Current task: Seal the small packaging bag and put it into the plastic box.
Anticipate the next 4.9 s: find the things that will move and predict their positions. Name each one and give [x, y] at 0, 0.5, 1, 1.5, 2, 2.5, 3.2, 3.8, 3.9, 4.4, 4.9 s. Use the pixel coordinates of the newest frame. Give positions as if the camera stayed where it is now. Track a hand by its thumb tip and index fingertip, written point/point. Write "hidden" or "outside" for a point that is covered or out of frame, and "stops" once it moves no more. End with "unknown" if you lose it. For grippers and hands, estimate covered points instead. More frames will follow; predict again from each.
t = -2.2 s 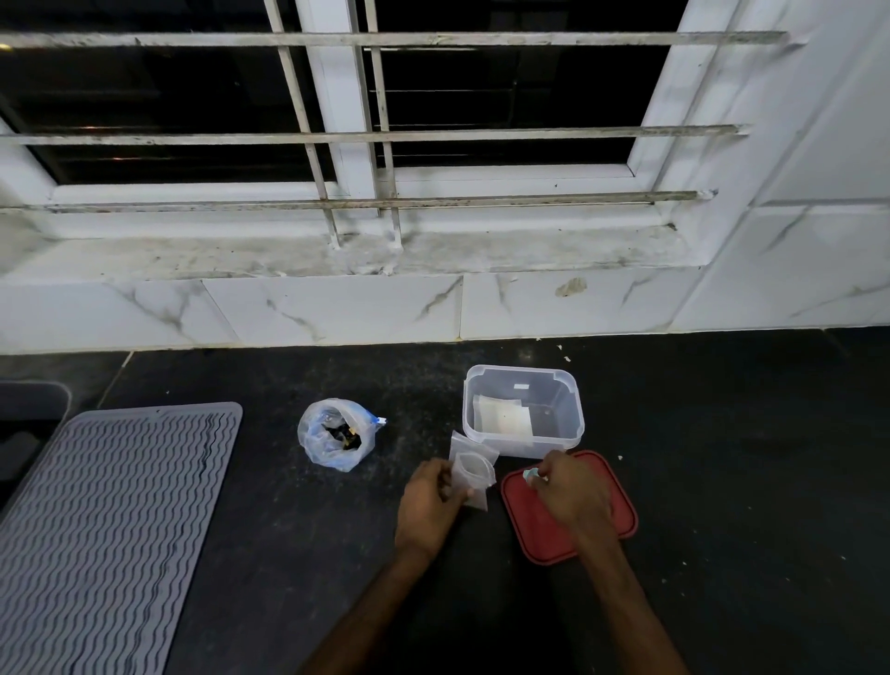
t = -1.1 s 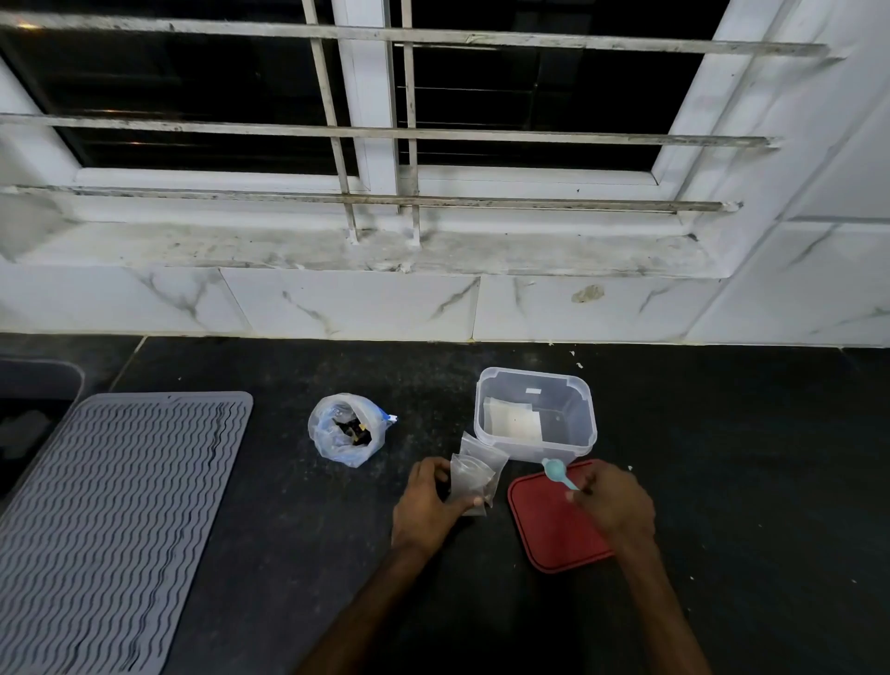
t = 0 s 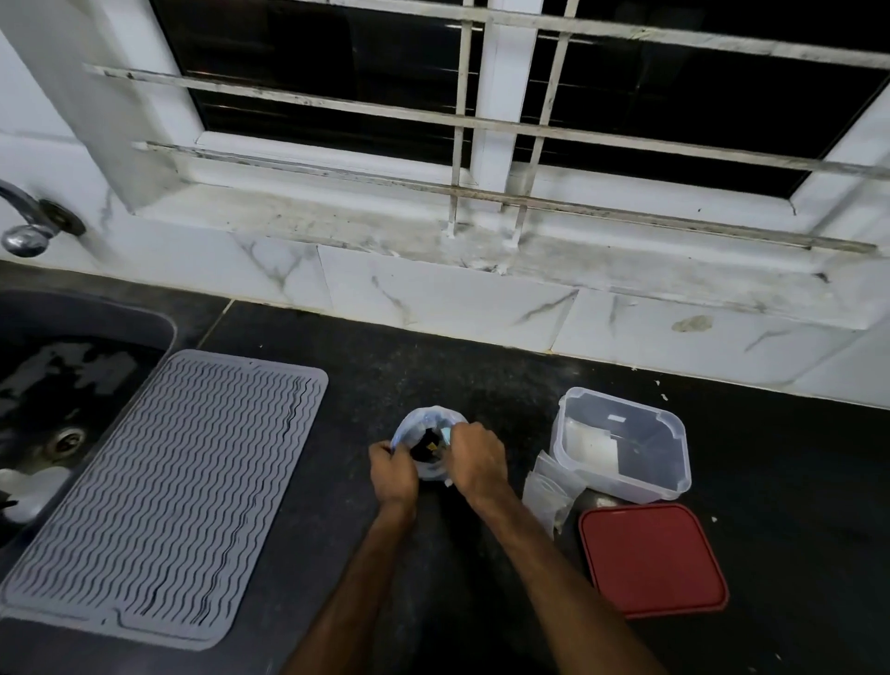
teal plastic scoop: [446, 437] [452, 455] [454, 444] [515, 430] [574, 482] [558, 492] [563, 488] [511, 446] [454, 440] [434, 443] [445, 441]
blue plastic bag of spices: [427, 441] [437, 446] [432, 442] [412, 428] [410, 439] [410, 439] [410, 439] [410, 439] [410, 439] [424, 436] [439, 445]
small clear zip bag: [542, 501] [542, 501] [542, 501] [542, 501] [571, 517] [562, 511] [562, 512] [553, 506] stops
left hand: [400, 444]/[398, 447] [415, 435]/[407, 438] [411, 429]/[398, 437] [437, 429]/[414, 418] [550, 497]/[550, 490] [533, 501]/[547, 501] [541, 503]/[547, 497] [404, 439]/[387, 441] [391, 444]/[360, 455] [401, 450]/[393, 450] [413, 449]/[422, 448]
right hand: [455, 459]/[460, 441] [457, 462]/[460, 478] [459, 445]/[469, 463] [526, 438]/[525, 449] [586, 490]/[588, 506] [572, 497]/[572, 502] [575, 501]/[573, 509] [522, 458]/[522, 465] [463, 447]/[467, 453] [438, 446]/[441, 454] [445, 450]/[445, 471]

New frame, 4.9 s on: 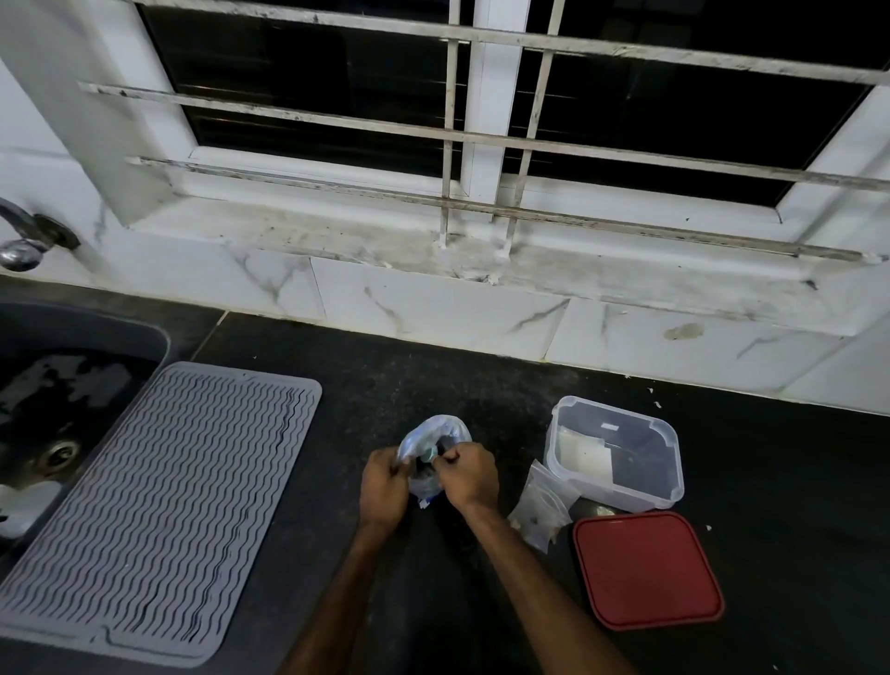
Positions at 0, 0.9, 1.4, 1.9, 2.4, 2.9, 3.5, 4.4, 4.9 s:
teal plastic scoop: [438, 451] [442, 454] [443, 464] [448, 465] [445, 459] [525, 443] [569, 501] [565, 499] [621, 540]
blue plastic bag of spices: [431, 455] [433, 454] [422, 453] [429, 455] [425, 454] [399, 446] stops
small clear zip bag: [537, 512] [537, 512] [537, 512] [537, 512] [537, 512] [537, 512] [556, 525] [549, 518] [542, 513]
left hand: [406, 460]/[415, 458] [423, 438]/[411, 443] [405, 451]/[386, 445] [415, 451]/[396, 444] [413, 448]/[394, 442] [476, 444]/[478, 428] [542, 513]/[543, 498] [534, 508]/[543, 504] [536, 501]/[542, 481]
right hand: [438, 461]/[438, 482] [442, 459]/[440, 470] [443, 469]/[443, 481] [450, 469]/[448, 485] [450, 463]/[450, 480] [536, 450]/[533, 461] [580, 509]/[581, 523] [574, 512]/[568, 525] [632, 554]/[627, 559]

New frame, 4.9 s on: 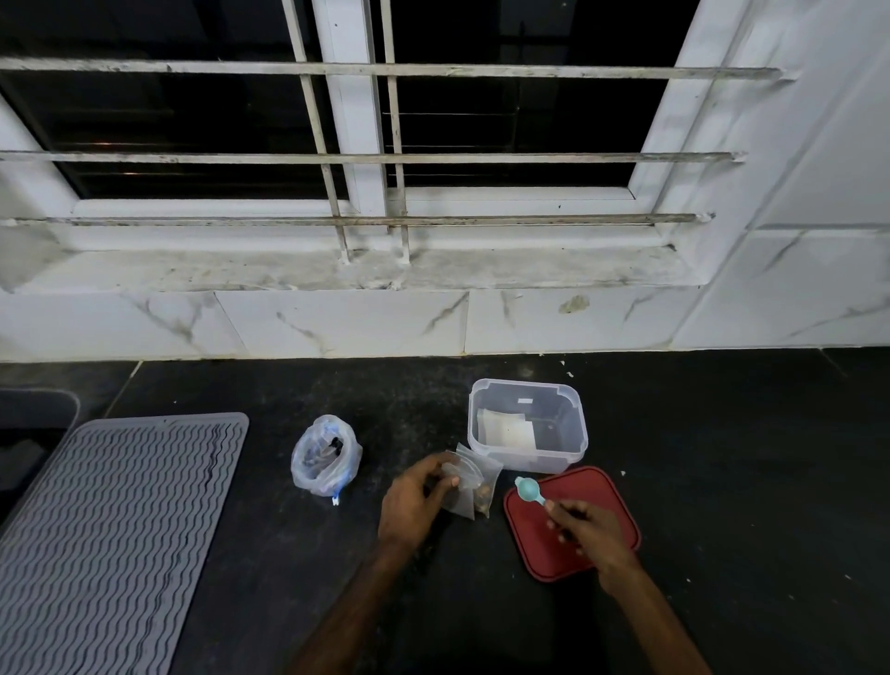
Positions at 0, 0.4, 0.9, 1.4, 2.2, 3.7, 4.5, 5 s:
teal plastic scoop: [537, 497] [431, 445] [326, 459] [348, 459] [363, 455] [470, 469] [491, 461] [548, 501]
blue plastic bag of spices: [325, 457] [325, 457] [336, 463] [353, 454] [356, 456] [329, 458] stops
left hand: [455, 478]/[460, 459] [308, 434]/[285, 434] [317, 485]/[308, 488] [343, 449]/[333, 462] [347, 455]/[335, 458] [449, 475]/[458, 475] [439, 466]/[445, 463] [436, 461]/[439, 456]
right hand: [546, 506]/[545, 513] [453, 458]/[451, 461] [355, 459]/[359, 455] [372, 466]/[377, 475] [381, 464]/[382, 479] [485, 507]/[488, 492] [503, 473]/[502, 484] [548, 502]/[559, 496]

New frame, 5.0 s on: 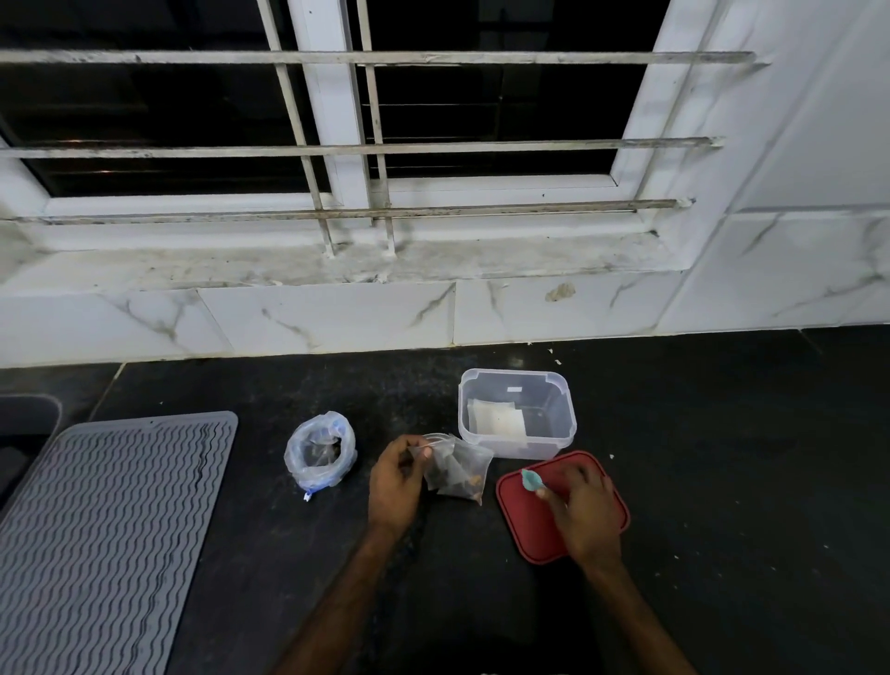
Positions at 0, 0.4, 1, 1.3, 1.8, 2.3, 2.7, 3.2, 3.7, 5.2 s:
small clear zip bag: [452, 466] [445, 468] [447, 468] [449, 475] [458, 474] [457, 476] [459, 474] [456, 474] [466, 476] [448, 511]
left hand: [427, 451]/[430, 446] [430, 454]/[433, 451] [441, 448]/[428, 421] [445, 457]/[436, 439] [449, 461]/[446, 462] [447, 458]/[452, 461] [439, 450]/[443, 459] [431, 456]/[435, 456] [450, 486]/[446, 463] [418, 456]/[420, 457]
right hand: [538, 487]/[549, 481] [460, 487]/[466, 488] [459, 463]/[459, 455] [463, 463]/[464, 468] [467, 456]/[468, 463] [461, 456]/[462, 454] [471, 458]/[475, 465] [467, 487]/[469, 500] [497, 441]/[506, 438] [424, 464]/[421, 461]

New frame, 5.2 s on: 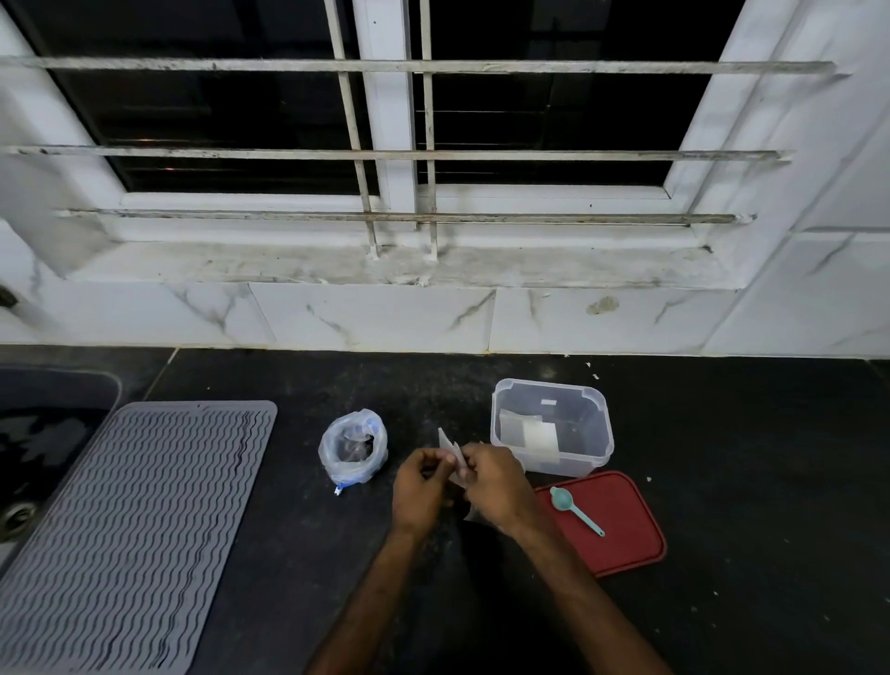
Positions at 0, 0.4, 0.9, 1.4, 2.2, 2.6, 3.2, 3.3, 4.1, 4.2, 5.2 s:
small clear zip bag: [453, 455] [474, 456] [461, 470] [469, 448] [461, 479] [464, 481] [458, 484] [458, 480] [455, 482] [453, 483] [467, 500]
left hand: [450, 461]/[451, 462] [468, 459]/[471, 467] [454, 457]/[441, 465] [455, 465]/[461, 478] [451, 462]/[462, 473] [464, 480]/[465, 476] [439, 476]/[434, 472] [452, 474]/[449, 461] [476, 507]/[457, 443] [475, 501]/[458, 443] [473, 491]/[467, 467]
right hand: [456, 470]/[452, 466] [467, 467]/[473, 466] [463, 467]/[469, 468] [455, 479]/[460, 479] [456, 474]/[455, 472] [462, 475]/[460, 480] [470, 468]/[478, 464] [466, 467]/[468, 453] [471, 497]/[463, 476] [469, 499]/[464, 474] [487, 484]/[467, 477]

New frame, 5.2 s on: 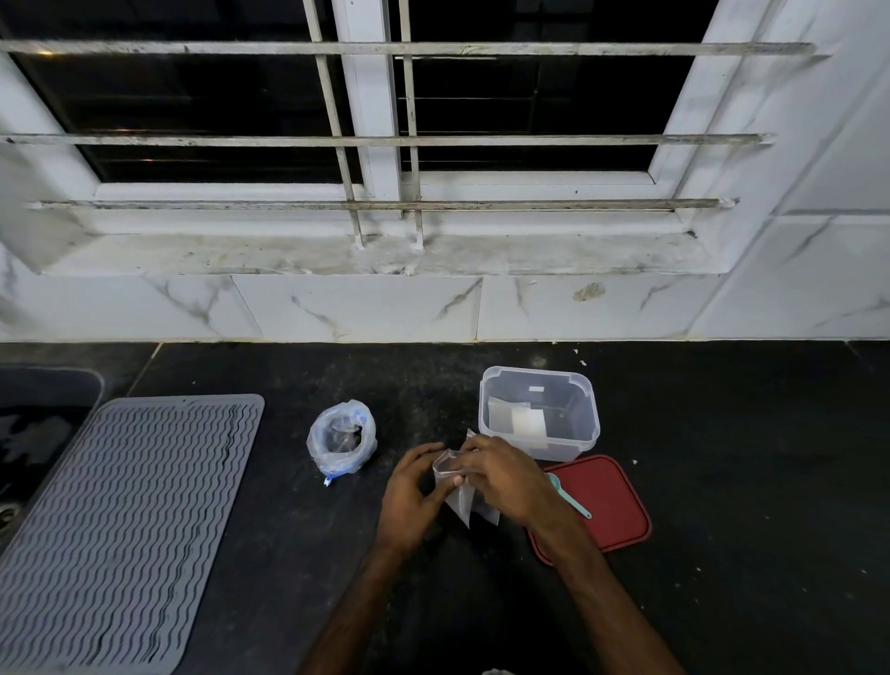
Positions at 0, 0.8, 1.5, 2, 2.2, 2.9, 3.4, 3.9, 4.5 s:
teal plastic scoop: [566, 495] [566, 495] [566, 495] [566, 495] [566, 495] [566, 495] [566, 495] [557, 486] [550, 478]
small clear zip bag: [455, 486] [476, 493] [484, 496] [482, 491] [483, 484] [481, 475] [483, 476] stops
left hand: [461, 477]/[455, 454] [467, 516]/[460, 491] [467, 517]/[463, 483] [496, 515]/[458, 466] [497, 501]/[465, 456] [503, 500]/[465, 435] [489, 517]/[446, 440] [482, 528]/[439, 453] [342, 437]/[293, 458]
right hand: [475, 469]/[455, 464] [493, 491]/[481, 479] [518, 473]/[492, 472] [491, 477]/[483, 468] [494, 474]/[485, 462] [491, 478]/[486, 455] [485, 492]/[484, 472] [505, 459]/[499, 454] [559, 486]/[564, 493]

